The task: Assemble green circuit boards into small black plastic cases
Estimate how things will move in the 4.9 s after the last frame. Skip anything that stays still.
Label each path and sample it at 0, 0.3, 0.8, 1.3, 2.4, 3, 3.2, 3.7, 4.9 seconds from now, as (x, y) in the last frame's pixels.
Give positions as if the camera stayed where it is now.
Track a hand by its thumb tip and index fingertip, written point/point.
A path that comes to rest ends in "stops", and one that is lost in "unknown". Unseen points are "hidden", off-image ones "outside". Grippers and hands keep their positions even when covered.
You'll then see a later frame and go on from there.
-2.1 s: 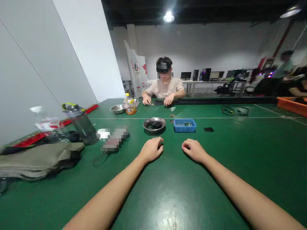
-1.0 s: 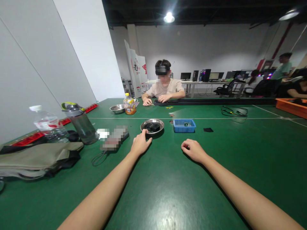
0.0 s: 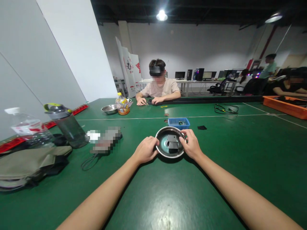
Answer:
round steel bowl: (170, 142) (170, 142) (171, 144) (162, 133) (142, 127) stops
left hand: (156, 149)/(157, 147) (156, 149)/(158, 148) (158, 149)/(159, 148) (153, 143)/(152, 140) (167, 147)/(165, 138) (168, 148)/(168, 141) (167, 149)/(170, 141) (168, 150)/(171, 140) (171, 154)/(170, 146)
right hand: (181, 137)/(179, 133) (173, 147)/(171, 140) (171, 156)/(169, 148) (174, 147)/(172, 140) (175, 139)/(171, 140) (173, 145)/(172, 140) (170, 149)/(170, 144) (170, 150)/(169, 144) (169, 152)/(171, 145)

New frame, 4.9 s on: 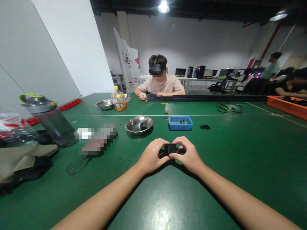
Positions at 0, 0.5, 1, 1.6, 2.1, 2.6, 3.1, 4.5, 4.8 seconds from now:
left hand: (171, 156)/(170, 148) (167, 150)/(168, 144) (169, 150)/(168, 143) (165, 148)/(168, 141) (165, 148)/(168, 141) (165, 148)/(166, 141) (166, 152)/(168, 145) (165, 148)/(168, 141) (167, 150)/(167, 141)
right hand: (170, 154)/(172, 146) (171, 153)/(169, 143) (173, 150)/(171, 141) (174, 149)/(172, 140) (174, 149)/(172, 140) (175, 147)/(173, 138) (172, 150)/(171, 142) (174, 149)/(173, 141) (173, 151)/(170, 143)

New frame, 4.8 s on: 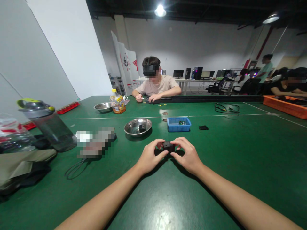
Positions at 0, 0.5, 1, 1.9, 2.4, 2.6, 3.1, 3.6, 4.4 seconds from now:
small black plastic case: (167, 147) (169, 147) (165, 150) (168, 158) (169, 158) (169, 158) (168, 153) (166, 155) (164, 156)
green circuit board: hidden hidden hidden hidden hidden (180, 123) (178, 147) (174, 154) (173, 153)
left hand: (166, 151)/(166, 143) (166, 154)/(165, 146) (167, 156)/(165, 147) (173, 169)/(165, 156) (174, 168)/(164, 159) (173, 167)/(164, 159) (170, 159)/(166, 149) (173, 159)/(173, 152) (173, 159)/(172, 152)
right hand: (172, 153)/(169, 145) (173, 150)/(170, 142) (171, 154)/(168, 148) (180, 139)/(178, 130) (178, 120)/(180, 118) (177, 117)/(178, 118) (181, 145)/(183, 146) (178, 153)/(178, 152) (176, 159)/(178, 152)

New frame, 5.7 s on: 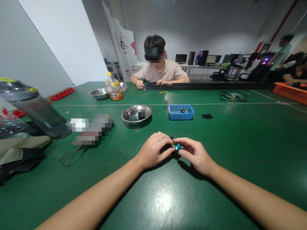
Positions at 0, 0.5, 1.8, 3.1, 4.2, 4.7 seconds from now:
green circuit board: (177, 147) (177, 148) (176, 143) (182, 138) stops
flat black plastic lid: (207, 116) (207, 116) (207, 116) (207, 116) (207, 117) (180, 137)
left hand: (174, 148)/(174, 146) (175, 150)/(176, 141) (175, 149)/(174, 140) (166, 145)/(169, 136) (166, 144)/(170, 136) (172, 145)/(172, 129)
right hand: (178, 152)/(172, 142) (177, 153)/(176, 139) (179, 145)/(177, 139) (191, 137)/(184, 129) (208, 113)/(206, 119) (183, 134)/(181, 139)

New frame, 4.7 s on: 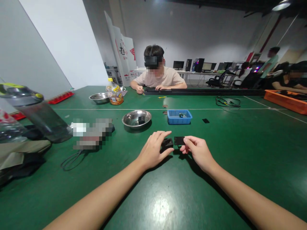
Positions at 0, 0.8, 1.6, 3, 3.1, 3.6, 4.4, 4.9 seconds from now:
flat black plastic lid: (179, 141) (176, 145) (177, 145) (175, 148) (175, 148) (175, 153) (177, 154) (178, 165)
left hand: (172, 148)/(172, 133) (174, 151)/(174, 140) (174, 151)/(174, 143) (175, 154)/(174, 145) (175, 154)/(174, 145) (175, 156)/(175, 149) (167, 149)/(172, 146) (166, 148)/(169, 137)
right hand: (182, 138)/(180, 142) (179, 150)/(178, 142) (181, 148)/(181, 141) (178, 155)/(176, 145) (178, 155)/(177, 145) (177, 159)/(174, 147) (180, 151)/(178, 152) (184, 147)/(181, 143)

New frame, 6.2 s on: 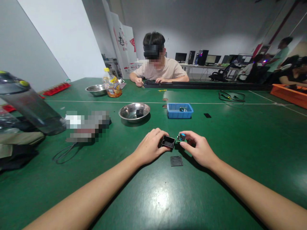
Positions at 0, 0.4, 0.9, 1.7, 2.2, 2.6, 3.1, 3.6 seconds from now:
small black plastic case: (168, 142) (166, 142) (166, 142) (166, 141) (165, 139) (163, 138) (165, 136) (168, 143)
left hand: (170, 149)/(168, 140) (167, 145)/(167, 138) (167, 145)/(168, 138) (167, 146)/(168, 139) (163, 143)/(170, 136) (165, 142)/(169, 127) (166, 140)/(168, 131) (166, 148)/(168, 139)
right hand: (180, 143)/(178, 135) (183, 136)/(179, 136) (183, 138)/(181, 138) (184, 142)/(180, 136) (185, 147)/(177, 141) (182, 143)/(179, 139) (182, 143)/(179, 138) (181, 148)/(178, 142)

